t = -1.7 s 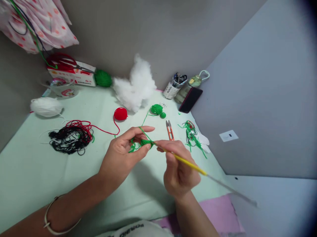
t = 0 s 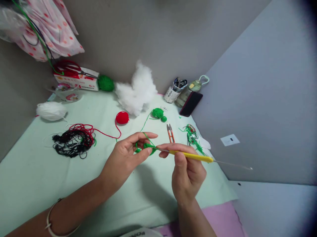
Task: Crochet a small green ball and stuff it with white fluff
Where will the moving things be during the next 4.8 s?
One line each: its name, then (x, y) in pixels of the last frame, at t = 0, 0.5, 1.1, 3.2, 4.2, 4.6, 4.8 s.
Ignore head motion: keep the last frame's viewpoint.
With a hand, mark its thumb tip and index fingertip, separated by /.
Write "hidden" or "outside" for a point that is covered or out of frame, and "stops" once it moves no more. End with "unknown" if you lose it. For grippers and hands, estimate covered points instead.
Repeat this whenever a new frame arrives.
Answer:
yellow-handled crochet hook: (191, 156) (164, 179) (142, 158) (144, 157) (140, 154) stops
green crochet piece: (149, 148) (150, 154) (129, 170) hidden (128, 167) (126, 162) (127, 160)
left hand: (154, 147)/(156, 137) (156, 147)/(156, 136) (131, 159)/(127, 162) unknown
right hand: (177, 153)/(166, 149) (156, 157)/(149, 150) (129, 160)/(125, 158) (129, 166)/(131, 157) (126, 161)/(129, 157) (125, 155)/(128, 156) (127, 153)/(128, 156)

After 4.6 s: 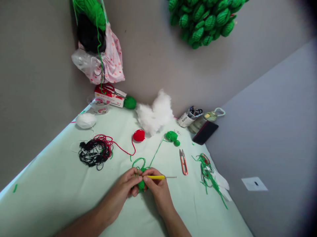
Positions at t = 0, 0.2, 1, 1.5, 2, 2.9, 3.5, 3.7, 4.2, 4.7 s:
yellow-handled crochet hook: (156, 177) (157, 179) outside outside outside outside outside outside outside outside
green crochet piece: (142, 184) (143, 181) outside outside outside outside outside outside outside outside
left hand: (145, 174)/(142, 177) (147, 173)/(144, 175) outside outside outside outside/(179, 228) outside outside outside/(170, 230) outside/(174, 230)
right hand: (142, 175)/(142, 177) (144, 174)/(142, 177) outside outside outside outside outside outside outside outside

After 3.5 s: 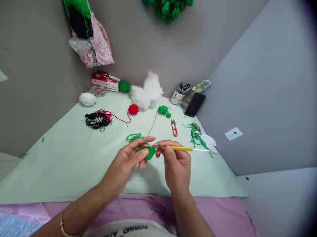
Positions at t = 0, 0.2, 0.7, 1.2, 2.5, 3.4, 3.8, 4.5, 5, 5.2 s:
yellow-handled crochet hook: (179, 149) (178, 143) (156, 180) (171, 164) (165, 171) (173, 150) (173, 142) (169, 165) (152, 178) (176, 153)
green crochet piece: (149, 153) (146, 152) (141, 148) (143, 152) (144, 157) (146, 154) (143, 153) (143, 154) (140, 154) (138, 150)
left hand: (152, 147)/(155, 139) (149, 148)/(151, 138) (148, 148)/(145, 132) (148, 147)/(148, 133) (147, 148)/(149, 137) (148, 149)/(151, 140) (145, 148)/(148, 140) (145, 147)/(147, 136) (146, 146)/(147, 135) (143, 145)/(146, 137)
right hand: (164, 145)/(157, 145) (169, 141)/(160, 144) (147, 159)/(138, 152) (150, 153)/(143, 148) (152, 156)/(144, 151) (158, 146)/(151, 146) (164, 141)/(157, 145) (153, 156)/(146, 150) (146, 156)/(138, 151) (160, 148)/(154, 146)

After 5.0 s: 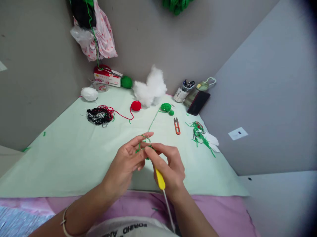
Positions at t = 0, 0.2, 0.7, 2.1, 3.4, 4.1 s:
yellow-handled crochet hook: (160, 178) (186, 153) (181, 140) (182, 141) (180, 140) (181, 162)
left hand: (153, 145)/(154, 134) (150, 143)/(153, 135) (152, 147)/(154, 137) (156, 154)/(159, 137) (151, 148)/(153, 136) (150, 145)/(153, 135)
right hand: (152, 155)/(145, 149) (168, 147)/(162, 145) (173, 137)/(165, 142) (176, 139)/(168, 146) (171, 139)/(163, 144) (162, 153)/(154, 149)

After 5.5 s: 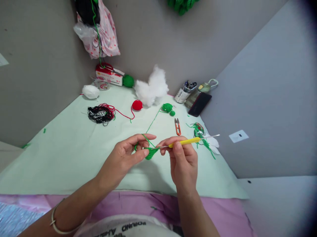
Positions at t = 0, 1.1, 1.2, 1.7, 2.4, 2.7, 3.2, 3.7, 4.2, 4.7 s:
yellow-handled crochet hook: (185, 142) (183, 152) (184, 151) (181, 150) (184, 145) (183, 173) (182, 153) (180, 155) (184, 143) (187, 164)
left hand: (150, 148)/(155, 138) (156, 148)/(157, 134) (157, 149)/(155, 130) (158, 154)/(160, 137) (151, 150)/(154, 139) (152, 151)/(153, 136) (158, 148)/(156, 133) (155, 149)/(157, 136) (153, 150)/(156, 139) (152, 146)/(156, 137)
right hand: (176, 141)/(166, 144) (167, 147)/(159, 147) (169, 147)/(161, 146) (168, 146)/(159, 147) (174, 144)/(165, 146) (161, 158)/(152, 154) (164, 148)/(157, 146) (165, 149)/(159, 148) (174, 143)/(164, 147) (168, 154)/(159, 149)

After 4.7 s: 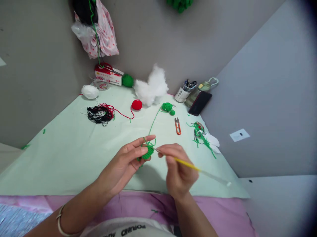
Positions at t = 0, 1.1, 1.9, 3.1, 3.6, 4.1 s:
yellow-handled crochet hook: (186, 164) (187, 149) (181, 151) (179, 150) (186, 148) (182, 142)
left hand: (151, 146)/(155, 137) (148, 145)/(149, 143) (154, 146)/(155, 140) (154, 147)/(155, 134) (152, 144)/(156, 136) (152, 149)/(155, 139)
right hand: (166, 154)/(158, 149) (175, 145)/(166, 146) (167, 146)/(158, 146) (168, 146)/(160, 147) (174, 145)/(166, 145) (174, 140)/(164, 145)

